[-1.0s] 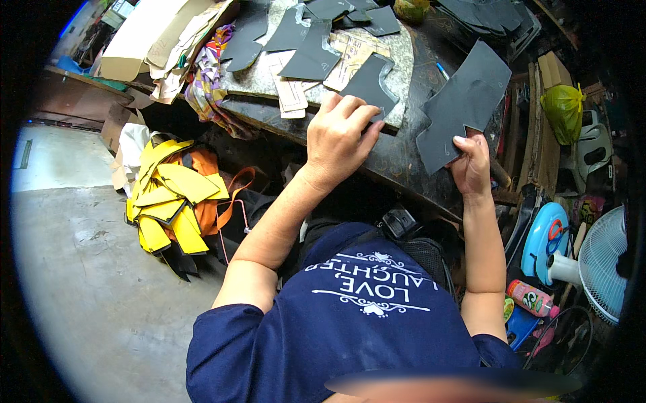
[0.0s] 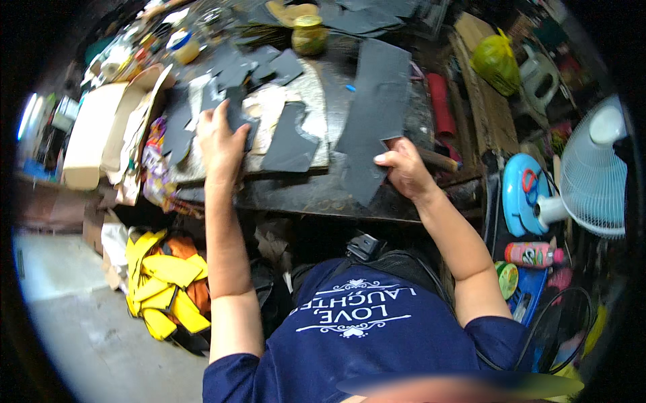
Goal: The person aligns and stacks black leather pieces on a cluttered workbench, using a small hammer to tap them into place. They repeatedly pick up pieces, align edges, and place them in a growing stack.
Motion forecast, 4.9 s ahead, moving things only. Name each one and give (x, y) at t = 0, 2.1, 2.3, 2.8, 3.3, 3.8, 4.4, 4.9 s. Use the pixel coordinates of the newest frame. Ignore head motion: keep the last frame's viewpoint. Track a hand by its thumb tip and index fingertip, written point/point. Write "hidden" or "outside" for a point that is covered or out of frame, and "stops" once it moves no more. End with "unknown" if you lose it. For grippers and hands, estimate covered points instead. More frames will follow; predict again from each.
long black leather piece: (376, 113) (384, 108) (383, 106) (381, 112) (382, 109) (389, 99) (363, 86) (338, 104)
notched black leather piece: (290, 141) (290, 141) (290, 141) (298, 141) (298, 140) (307, 194) (304, 190) (308, 204)
notched black leather piece: (240, 117) (210, 162) stops
left hand: (245, 127)/(225, 101) (169, 148)/(165, 134) (172, 151)/(165, 136) (287, 120)/(272, 108) (291, 127)/(280, 108) (303, 165)/(303, 146) (299, 157)/(305, 135) (310, 162)/(318, 139)
right hand: (378, 156)/(365, 132) (388, 150)/(376, 133) (389, 149)/(374, 126) (382, 150)/(369, 130) (388, 152)/(373, 129) (392, 137)/(382, 122) (361, 109)/(353, 104) (334, 125)/(328, 115)

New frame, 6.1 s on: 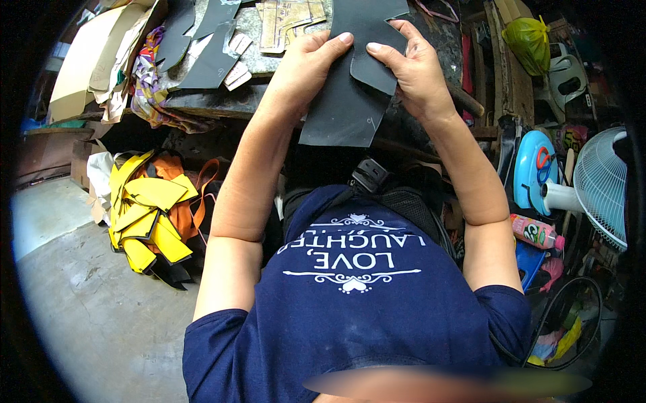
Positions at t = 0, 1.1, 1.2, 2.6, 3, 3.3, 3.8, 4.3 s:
long black leather piece: (367, 22) (349, 11) (351, 9) (340, 44) (329, 56) (334, 50) (331, 47) (341, 37)
notched black leather piece: (341, 111) (348, 107) (347, 107) (292, 125) (273, 148) (290, 132) (285, 130) (300, 116)
small hammer: (459, 96) (459, 96) (459, 96) (419, 56) (408, 26) (411, 28) (417, 14) (359, 19)
left hand: (349, 35)/(358, 46) (357, 54)/(351, 37) (357, 52)/(353, 37) (284, 113)/(287, 88) (263, 135)/(267, 105) (281, 122)/(283, 89) (276, 120)/(280, 89) (290, 106)/(294, 78)
right hand: (369, 46)/(373, 26) (370, 76)/(364, 86) (369, 77)/(363, 87) (432, 73)/(434, 57) (426, 48)/(425, 30) (435, 59)/(436, 44) (436, 51)/(436, 32) (387, 46)/(381, 25)

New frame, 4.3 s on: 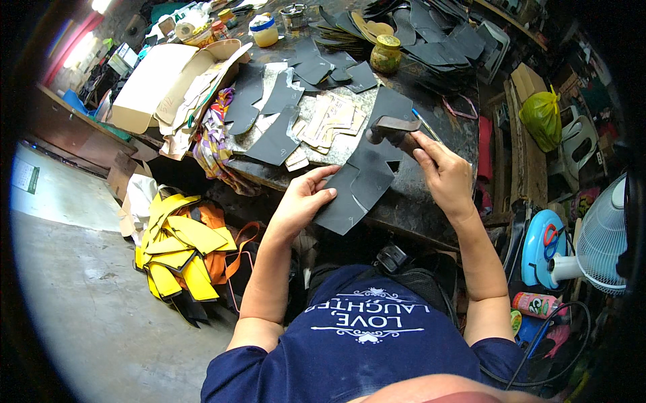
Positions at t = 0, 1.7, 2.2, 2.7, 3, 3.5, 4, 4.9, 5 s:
long black leather piece: (382, 139) (384, 131) (384, 131) (384, 131) (383, 130) (382, 135) (385, 118) (375, 137) (376, 146)
notched black leather piece: (342, 204) (338, 199) (338, 199) (338, 199) (346, 201) (347, 184) (354, 175) (347, 191) (346, 198)
small hammer: (398, 133) (394, 143) (395, 140) (395, 140) (394, 141) (403, 103) (377, 150) (410, 130) (402, 132)
small black leather piece: (249, 81) (267, 45) (256, 71) (261, 74) stops
left hand: (335, 193)/(340, 169) (281, 74)/(274, 59) (286, 84)/(280, 72) (316, 142)/(309, 132) (337, 192)/(333, 164) (340, 172)/(335, 154) (346, 150)/(341, 133) (337, 174)/(330, 161) (336, 183)/(329, 169)
right hand: (416, 151)/(413, 132) (409, 160)/(410, 140) (409, 160)/(408, 139) (409, 158)/(408, 139) (408, 160)/(408, 141) (416, 139)/(414, 116) (401, 160)/(394, 139) (425, 158)/(422, 136) (413, 159)/(409, 138)

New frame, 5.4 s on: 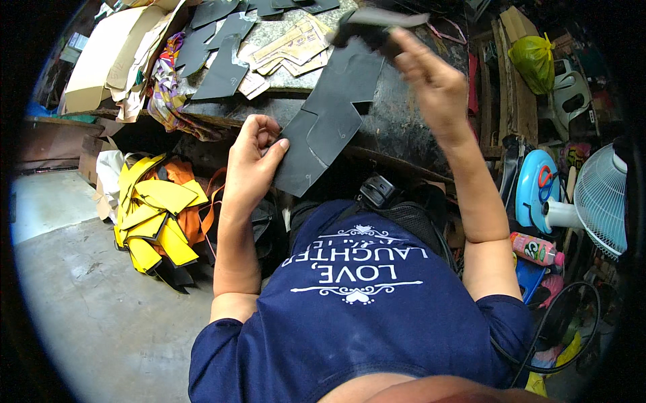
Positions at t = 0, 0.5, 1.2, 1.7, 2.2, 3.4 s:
long black leather piece: (343, 89) (333, 91) (321, 102) (405, 62) outside outside
notched black leather piece: (297, 161) (282, 170) (280, 182) (294, 145) outside outside
small hammer: (376, 28) (370, 55) (410, 89) (401, 90) (400, 90) (405, 93)
left hand: (285, 142)/(276, 129) (268, 149)/(257, 133) (265, 157)/(265, 135) (256, 108)/(232, 86) outside (244, 90)/(219, 74)
right hand: (395, 59)/(391, 35) (392, 70)/(388, 51) (429, 102)/(425, 81) (425, 110)/(424, 97) (426, 106)/(425, 95) (433, 106)/(430, 92)

